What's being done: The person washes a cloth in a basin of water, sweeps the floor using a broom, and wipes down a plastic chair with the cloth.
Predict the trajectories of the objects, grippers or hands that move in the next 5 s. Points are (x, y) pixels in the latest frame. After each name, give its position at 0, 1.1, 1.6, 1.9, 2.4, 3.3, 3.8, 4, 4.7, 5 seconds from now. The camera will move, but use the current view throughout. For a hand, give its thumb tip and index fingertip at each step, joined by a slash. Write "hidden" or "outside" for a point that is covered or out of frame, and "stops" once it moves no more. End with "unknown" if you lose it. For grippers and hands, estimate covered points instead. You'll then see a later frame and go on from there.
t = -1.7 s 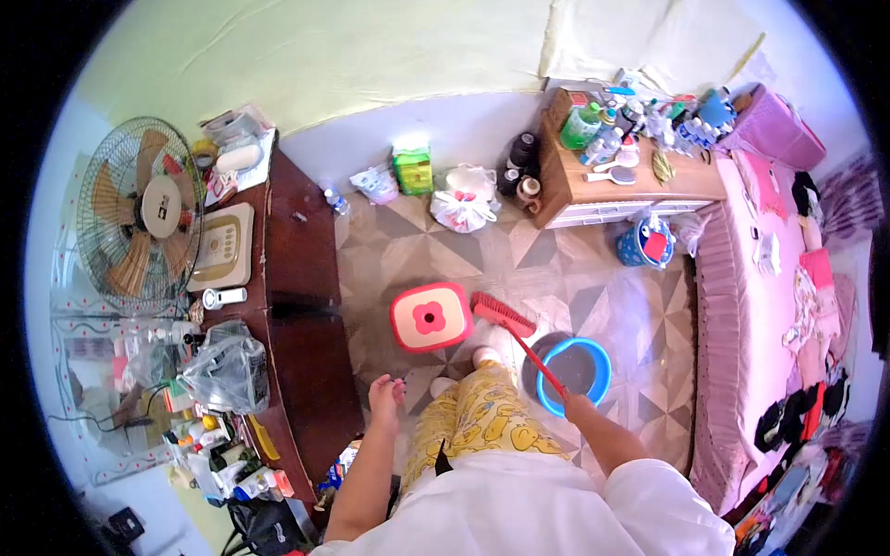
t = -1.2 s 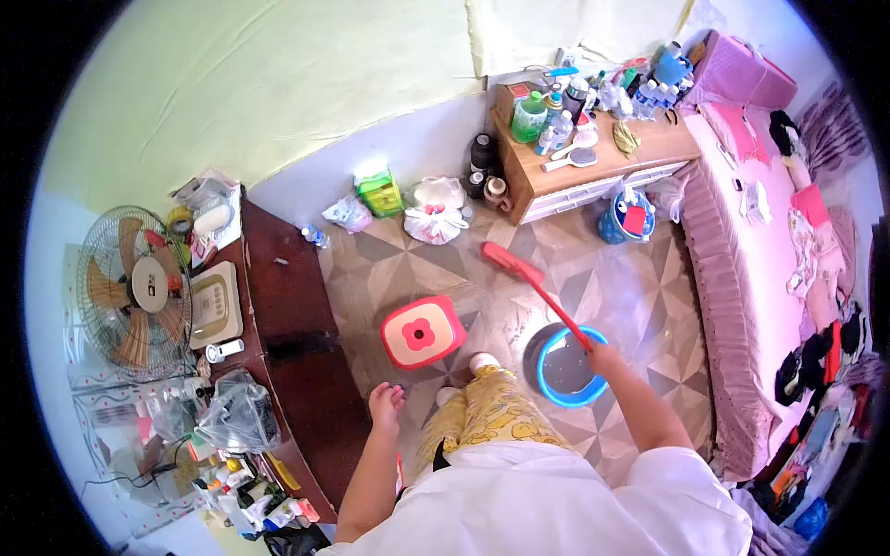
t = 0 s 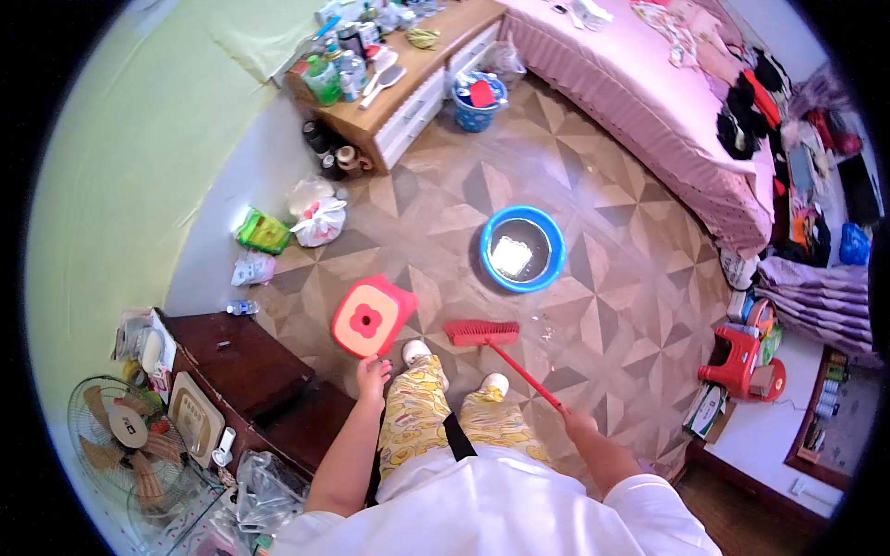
red broom: (501, 353) (687, 288) (669, 161) (622, 103) (580, 83) (590, 79) (560, 55) (541, 57) (567, 80) (550, 61)
left hand: (379, 362)/(377, 357) (631, 272)/(629, 268) (630, 184)/(629, 184) (589, 178)/(588, 180) (652, 206)/(647, 206) (677, 220)/(674, 221) (667, 188)/(664, 190) (670, 194)/(666, 196) (664, 183)/(659, 184) (658, 179)/(653, 181)
right hand: (568, 414)/(568, 410) (686, 362)/(685, 360) (698, 215)/(697, 215) (656, 132)/(655, 135) (616, 98)/(609, 96) (613, 96)/(612, 95) (590, 68)/(586, 67) (569, 61)/(571, 66) (622, 82)/(611, 79) (593, 61)/(591, 64)

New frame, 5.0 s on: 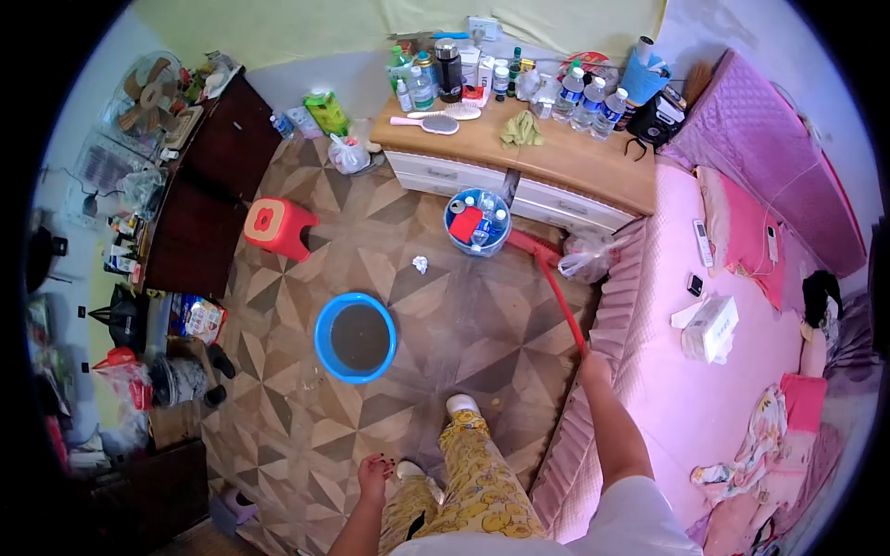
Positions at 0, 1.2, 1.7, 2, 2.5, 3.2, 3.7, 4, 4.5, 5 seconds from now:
red broom: (555, 289) (503, 375) (483, 320) (499, 303) (536, 323) (524, 320) (527, 330) (530, 329) (449, 427) (461, 471)
crumpled white tissue: (420, 264) (420, 264) (420, 264) (420, 264) (419, 263) (466, 198) stops
left hand: (381, 462)/(380, 456) (375, 451)/(374, 446) (363, 407)/(361, 402) (390, 350)/(387, 346) (428, 274)/(423, 260) (474, 212)/(475, 197) (461, 219)/(461, 199) (408, 305)/(405, 287) (377, 450)/(371, 433) (318, 491)/(312, 477)
right hand: (586, 352)/(588, 352) (568, 456)/(570, 434) (578, 404)/(579, 384) (591, 381)/(599, 364) (630, 349)/(636, 345) (602, 375)/(610, 372) (584, 412)/(592, 399) (547, 429)/(559, 409) (468, 504)/(472, 487) (472, 553)/(483, 542)

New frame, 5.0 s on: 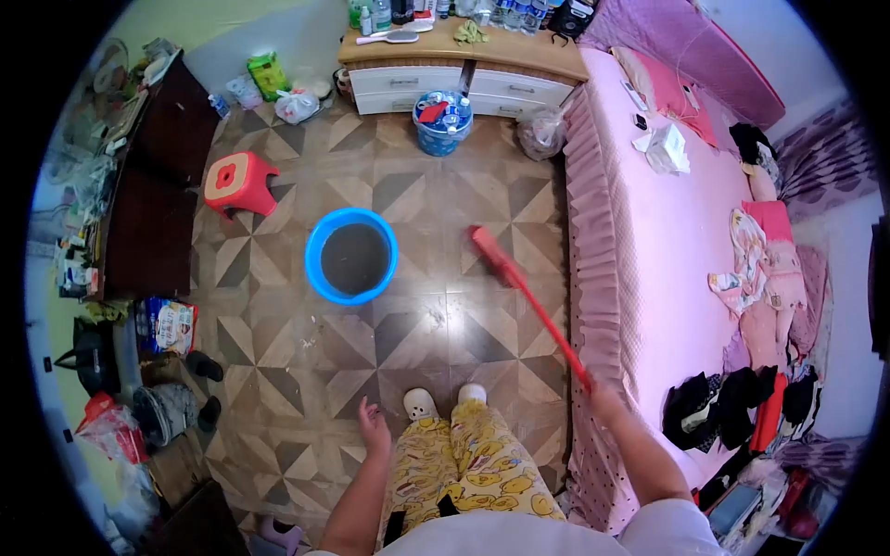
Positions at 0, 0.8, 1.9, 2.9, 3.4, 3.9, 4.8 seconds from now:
red broom: (531, 299) (461, 420) (418, 369) (313, 372) (296, 488) (245, 418) (202, 478)
left hand: (378, 416)/(365, 398) (397, 486)/(382, 475) (315, 539)/(299, 534) (329, 544)/(313, 541) outside outside (232, 549)/(227, 551)
right hand: (586, 389)/(589, 371) (482, 468)/(487, 449) (434, 404)/(440, 403) (339, 406)/(339, 390) (332, 495)/(331, 489) (274, 430)/(276, 425) (215, 472)/(213, 470)

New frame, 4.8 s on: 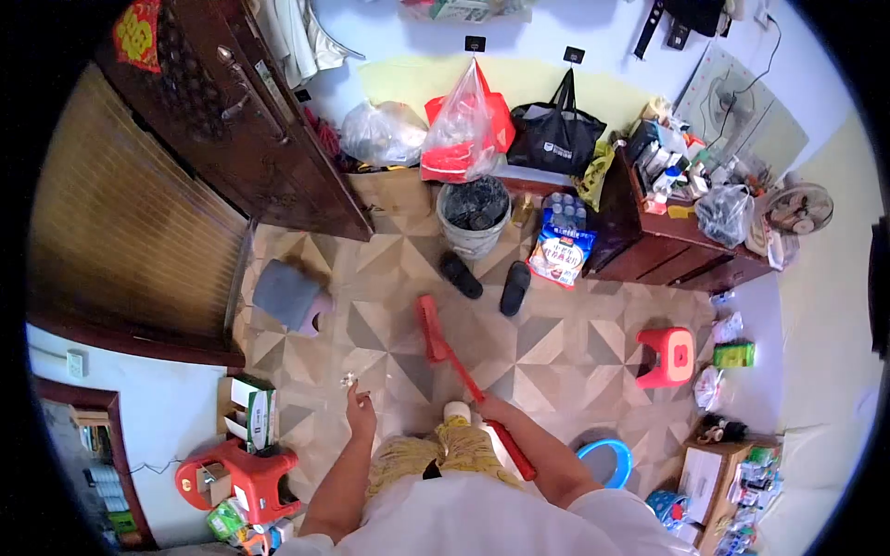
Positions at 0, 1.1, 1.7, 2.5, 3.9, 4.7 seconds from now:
red broom: (456, 367) (534, 350) (522, 356) (512, 277) (437, 379) (358, 509)
left hand: (365, 398)/(356, 383) (363, 226)/(359, 209) (380, 236)/(377, 220) (345, 271)/(340, 258) (378, 509)/(368, 506) (376, 501)/(381, 496)
right hand: (476, 409)/(474, 399) (530, 375)/(531, 380) (522, 380)/(524, 389) (511, 299)/(514, 305) (451, 385)/(454, 386) (363, 491)/(368, 491)

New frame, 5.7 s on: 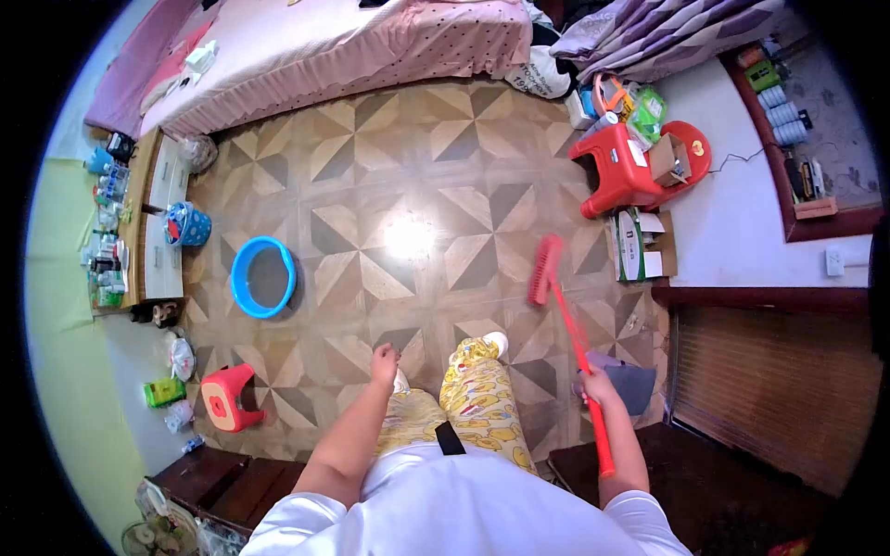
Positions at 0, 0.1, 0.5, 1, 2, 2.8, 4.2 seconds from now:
red broom: (567, 320) (531, 328) (415, 372) (576, 383) (674, 337) (681, 350) (697, 384)
left hand: (392, 352)/(390, 345) (376, 360)/(376, 355) (324, 378)/(329, 376) (465, 369)/(465, 367) (643, 282)/(642, 285) (688, 291)/(685, 291) (728, 317)/(725, 319)
right hand: (582, 374)/(578, 366) (547, 382)/(544, 369) (432, 404)/(431, 398) (584, 418)/(580, 421) (672, 370)/(668, 365) (677, 376)/(674, 376) (693, 386)/(688, 386)

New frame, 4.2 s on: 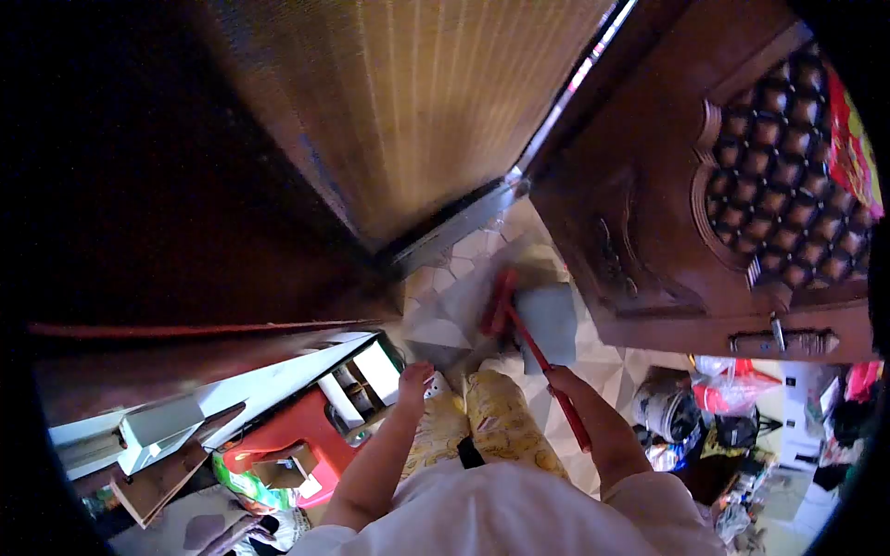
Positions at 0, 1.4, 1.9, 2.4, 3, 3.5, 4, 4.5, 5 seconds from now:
red broom: (528, 341) (510, 272) (575, 373) (548, 418) (531, 274) (597, 334) (540, 239) (564, 241) (512, 207)
left hand: (422, 367)/(426, 363) (441, 299)/(439, 295) (493, 295)/(494, 293) (484, 300)/(485, 298) (457, 280)/(457, 277) (450, 266)/(449, 267) (419, 269)/(421, 272) (450, 236)/(450, 240) (429, 191)/(434, 198)
right hand: (541, 372)/(540, 369) (500, 302)/(502, 302) (565, 428)/(565, 430) (528, 426)/(527, 428) (519, 322)/(517, 322) (577, 347)/(579, 351) (528, 271)/(529, 267) (564, 282)/(563, 285) (500, 234)/(504, 230)

